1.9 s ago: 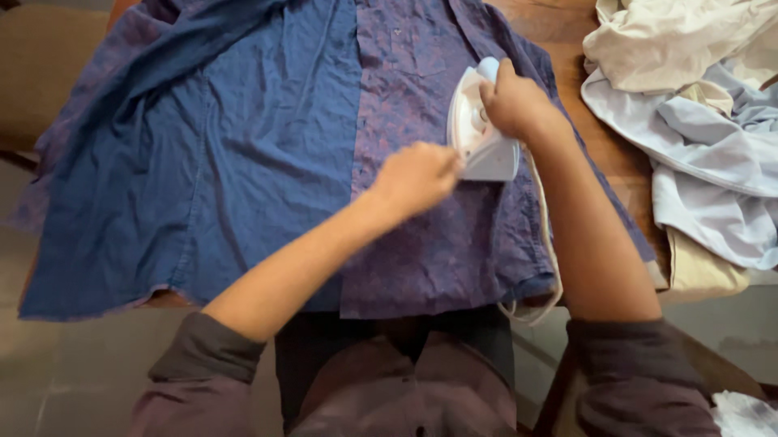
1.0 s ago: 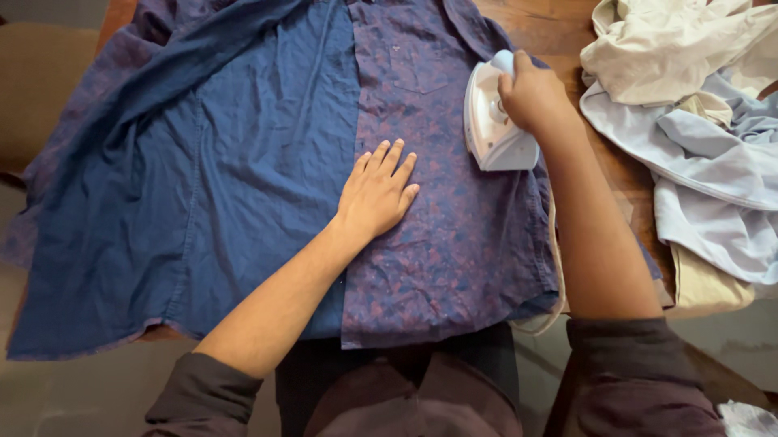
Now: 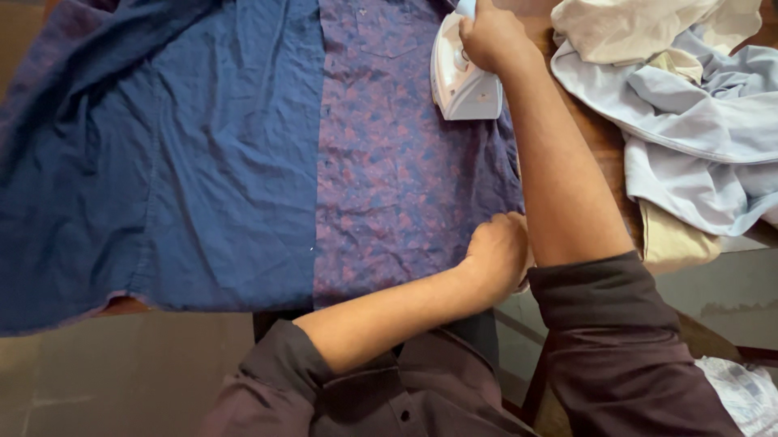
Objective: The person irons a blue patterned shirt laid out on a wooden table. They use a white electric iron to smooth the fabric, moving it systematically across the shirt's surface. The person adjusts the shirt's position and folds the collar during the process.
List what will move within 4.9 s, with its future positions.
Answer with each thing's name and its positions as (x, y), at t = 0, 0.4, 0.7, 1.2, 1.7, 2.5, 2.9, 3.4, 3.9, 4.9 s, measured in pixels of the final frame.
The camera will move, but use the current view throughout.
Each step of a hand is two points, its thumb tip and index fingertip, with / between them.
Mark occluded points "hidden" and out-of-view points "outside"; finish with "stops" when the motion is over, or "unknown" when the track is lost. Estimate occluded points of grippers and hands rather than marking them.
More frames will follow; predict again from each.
white electric iron: (464, 68) (468, 82) (467, 123) (492, 205) (490, 203) (433, 42) (428, 30) (437, 102) (441, 199) (419, 132)
left hand: (518, 254)/(517, 239) (532, 267)/(533, 261) (497, 294)/(491, 287) (384, 279)/(383, 246) (389, 219)/(383, 197) (378, 66)/(366, 27) (368, 58)/(359, 25) (371, 76)/(366, 74) (374, 231)/(368, 220) (360, 137)/(351, 126)
right hand: (466, 20)/(482, 8) (463, 31)/(481, 27) (463, 79)/(484, 55) (498, 172)/(515, 140) (493, 172)/(505, 136) outside outside (433, 58)/(451, 51) (435, 159)/(456, 130) (413, 87)/(426, 63)

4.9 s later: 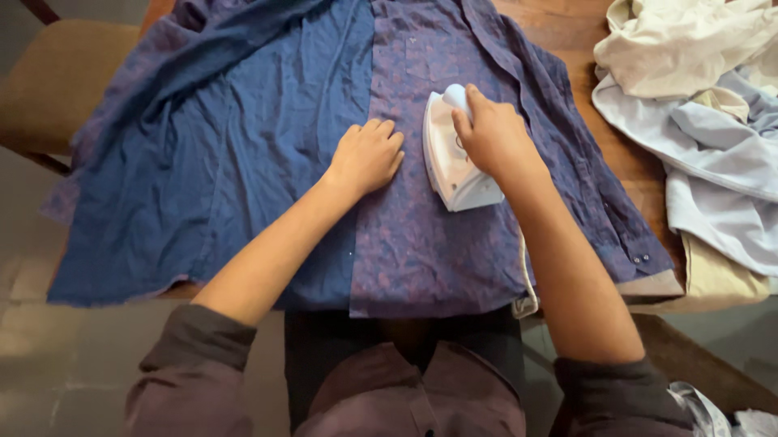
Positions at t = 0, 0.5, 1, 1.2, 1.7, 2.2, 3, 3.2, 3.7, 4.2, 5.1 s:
white electric iron: (459, 153) (442, 83) (424, 52) (421, 49) (415, 45) (414, 74) (415, 153) (413, 185) (403, 204) (398, 118) (401, 50)
left hand: (402, 155)/(394, 145) (398, 80)/(390, 73) (375, 9)/(375, 5) (369, 9)/outside (376, 28)/(372, 19) (388, 121)/(376, 91) (385, 253)/(371, 213) (385, 268)/(370, 231) (385, 290)/(366, 257) (384, 287)/(367, 256) (366, 68)/(363, 55)
right hand: (457, 111)/(469, 90) (436, 40)/(446, 28) (414, 8)/outside (412, 6)/outside outside (409, 25)/(422, 24) (408, 109)/(424, 100) (404, 140)/(424, 134) (392, 162)/(410, 136) (388, 73)/(402, 67) outside

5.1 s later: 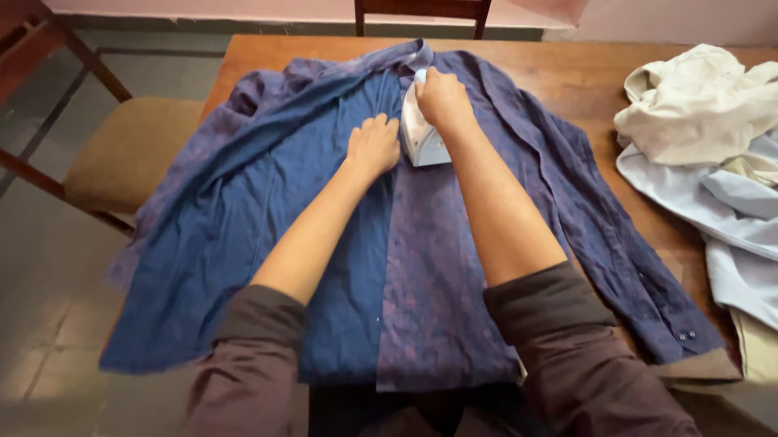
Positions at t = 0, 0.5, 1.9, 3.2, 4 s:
white electric iron: (425, 124) (426, 131) (421, 341) (473, 187) (473, 119)
left hand: (393, 141)/(391, 130) (385, 122)/(399, 113) (390, 235)/(398, 212) (425, 180)/(418, 167) (437, 118)/(429, 107)
right hand: (418, 81)/(430, 81) (419, 90)/(429, 91) (409, 310)/(433, 274) (470, 145)/(483, 143) (471, 81)/(480, 72)

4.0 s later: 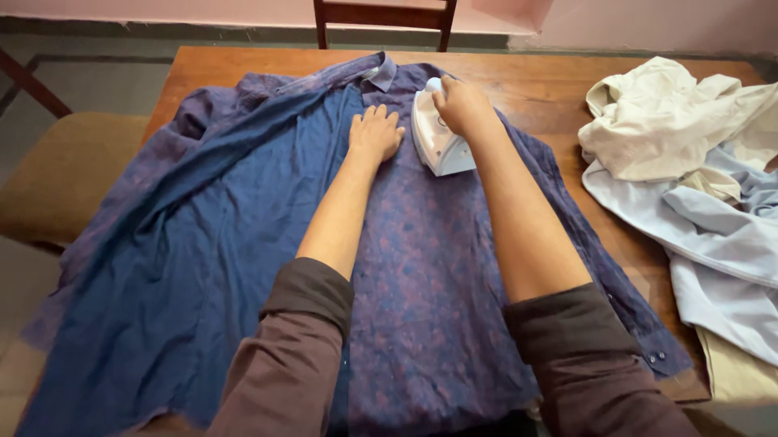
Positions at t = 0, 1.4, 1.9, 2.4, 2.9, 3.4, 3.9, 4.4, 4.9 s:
white electric iron: (440, 131) (428, 142) (431, 190) (426, 254) (425, 257) (428, 272) (432, 286) (426, 269) (423, 217)
left hand: (403, 131)/(394, 118) (387, 129)/(393, 118) (386, 184)/(391, 175) (385, 248)/(381, 244) (386, 256)/(385, 235) (386, 254)/(383, 234) (386, 257)/(384, 238) (385, 250)/(381, 228) (386, 213)/(376, 192)
right hand: (436, 92)/(444, 83) (419, 102)/(430, 99) (423, 146)/(439, 142) (420, 215)/(435, 198) (419, 215)/(435, 199) (419, 230)/(433, 213) (419, 237)/(434, 220) (416, 222)/(432, 206) (413, 171)/(428, 165)

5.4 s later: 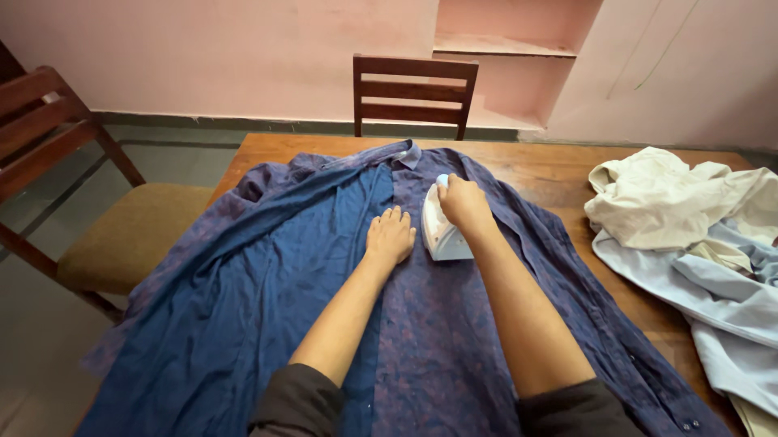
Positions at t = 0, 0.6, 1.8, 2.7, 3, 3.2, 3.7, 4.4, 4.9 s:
white electric iron: (445, 223) (445, 202) (452, 299) (459, 311) (454, 260) (450, 236) (448, 217) (434, 215) (427, 243)
left hand: (413, 231)/(404, 214) (412, 211)/(404, 194) (413, 318)/(403, 287) (415, 317)/(405, 286) (418, 269)/(407, 245) (418, 240)/(407, 219) (414, 208)/(406, 193) (395, 199)/(397, 187) (397, 286)/(390, 262)
right hand: (439, 185)/(450, 187) (439, 166)/(449, 168) (441, 257)/(455, 254) (453, 271)/(466, 253) (447, 223)/(457, 215) (442, 202)/(452, 196) (440, 183)/(450, 180) (426, 180)/(433, 179) (418, 206)/(429, 206)

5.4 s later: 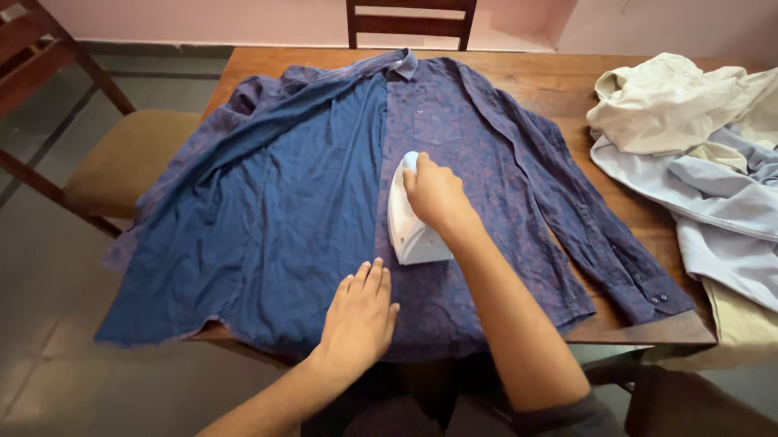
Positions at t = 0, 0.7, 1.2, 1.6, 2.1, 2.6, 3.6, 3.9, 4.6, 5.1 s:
white electric iron: (417, 212) (418, 287) (462, 279) (516, 258) (513, 199) (515, 237) (510, 221) (508, 178) (481, 117) (490, 146)
left hand: (395, 306)/(383, 268) (390, 322)/(381, 286) (412, 261)/(407, 232) (427, 194)/(419, 172) (427, 161)/(418, 141) (478, 139)/(472, 127) (436, 139)/(432, 119) (435, 141)/(429, 121) (432, 142)/(428, 123) (429, 140)/(432, 129)
right hand: (408, 171)/(422, 166) (409, 248)/(425, 221) (459, 240)/(474, 217) (518, 219)/(535, 198) (512, 161)/(524, 144) (518, 202)/(531, 183) (512, 192)/(523, 173) (507, 142)/(516, 128) (478, 81)/(485, 75) (488, 111)/(498, 107)

